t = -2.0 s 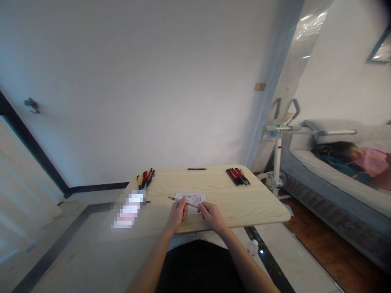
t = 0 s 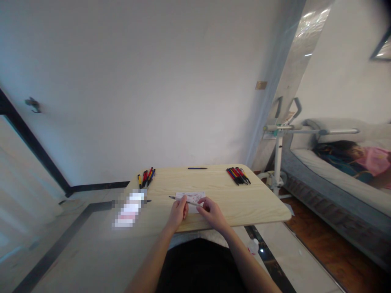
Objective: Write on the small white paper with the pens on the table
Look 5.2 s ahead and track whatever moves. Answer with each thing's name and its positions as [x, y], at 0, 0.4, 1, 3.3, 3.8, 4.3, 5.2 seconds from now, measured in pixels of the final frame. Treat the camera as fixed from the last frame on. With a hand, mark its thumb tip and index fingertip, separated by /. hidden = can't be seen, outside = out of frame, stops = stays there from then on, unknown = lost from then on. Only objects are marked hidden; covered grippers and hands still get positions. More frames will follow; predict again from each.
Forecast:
clear-barrel pen: [185, 201] [185, 202] [185, 201] hidden hidden [167, 197] [187, 203]
left hand: [186, 197]/[186, 212] [185, 196]/[188, 210] [185, 196]/[191, 202] unknown

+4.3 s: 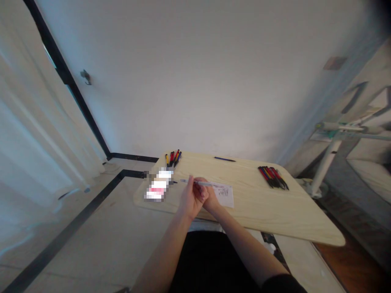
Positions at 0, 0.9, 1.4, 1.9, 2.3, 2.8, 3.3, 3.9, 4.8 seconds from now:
clear-barrel pen: [199, 183] [217, 193] [216, 193] [215, 192] [215, 192] [214, 191] stops
left hand: [192, 176]/[201, 183] [224, 192]/[226, 202] [222, 191]/[226, 197] [222, 190]/[226, 190] [220, 189]/[224, 189] [219, 188]/[222, 189] [215, 186]/[218, 187] stops
right hand: [197, 191]/[198, 189] [234, 194]/[233, 202] [233, 195]/[232, 197] [232, 195]/[229, 195] [231, 195]/[227, 192] [235, 193]/[230, 189] [232, 188]/[227, 185] [230, 190]/[225, 185] [237, 189]/[232, 186]

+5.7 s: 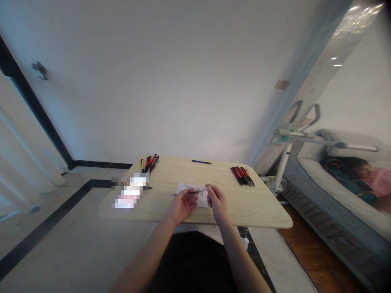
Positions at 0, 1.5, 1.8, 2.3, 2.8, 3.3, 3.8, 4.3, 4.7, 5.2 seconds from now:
right hand: [210, 189]/[206, 187] [210, 199]/[203, 194] [210, 198]/[204, 195] [209, 199]/[204, 197] [210, 199]/[204, 195] [210, 194]/[207, 192] [204, 196]/[204, 193] [206, 195]/[204, 196] [212, 192]/[212, 194] [211, 192]/[211, 193]

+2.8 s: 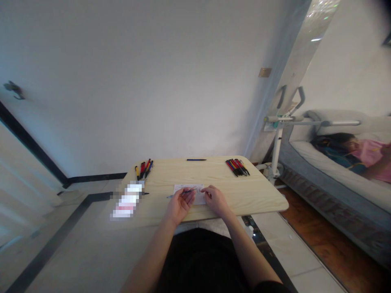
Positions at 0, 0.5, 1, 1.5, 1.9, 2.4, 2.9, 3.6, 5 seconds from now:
left hand: [185, 191]/[187, 190] [185, 191]/[188, 190] [186, 191]/[189, 190] [187, 191]/[190, 191] [185, 191]/[188, 190] [182, 190]/[185, 191] [180, 189]/[184, 191] [180, 188]/[182, 196] [180, 188]/[181, 199]

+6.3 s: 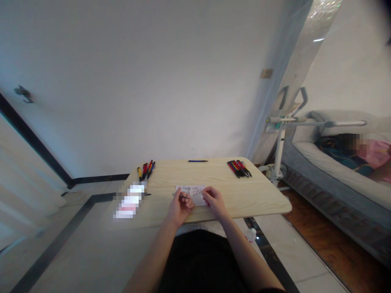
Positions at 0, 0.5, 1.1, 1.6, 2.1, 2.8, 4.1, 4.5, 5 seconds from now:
right hand: [204, 193]/[204, 194] [204, 193]/[204, 194] [204, 193]/[204, 194] [203, 193]/[204, 194] [204, 193]/[204, 195] [202, 192]/[201, 193] [199, 194]/[197, 193] [200, 192]/[199, 192] [198, 197]/[196, 199]

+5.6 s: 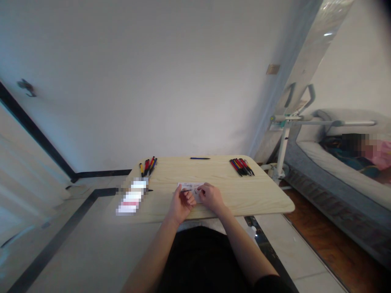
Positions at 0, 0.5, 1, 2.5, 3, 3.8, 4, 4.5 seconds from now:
thin dark pen refill: hidden hidden hidden [190, 192] [190, 192] [197, 187] [202, 184] [203, 186]
right hand: [201, 192]/[197, 192] [203, 190]/[201, 191] [208, 189]/[204, 189] [194, 195]/[193, 192] [194, 195]/[193, 193] [203, 189]/[202, 186] [208, 186]/[208, 184] [205, 188]/[201, 187]

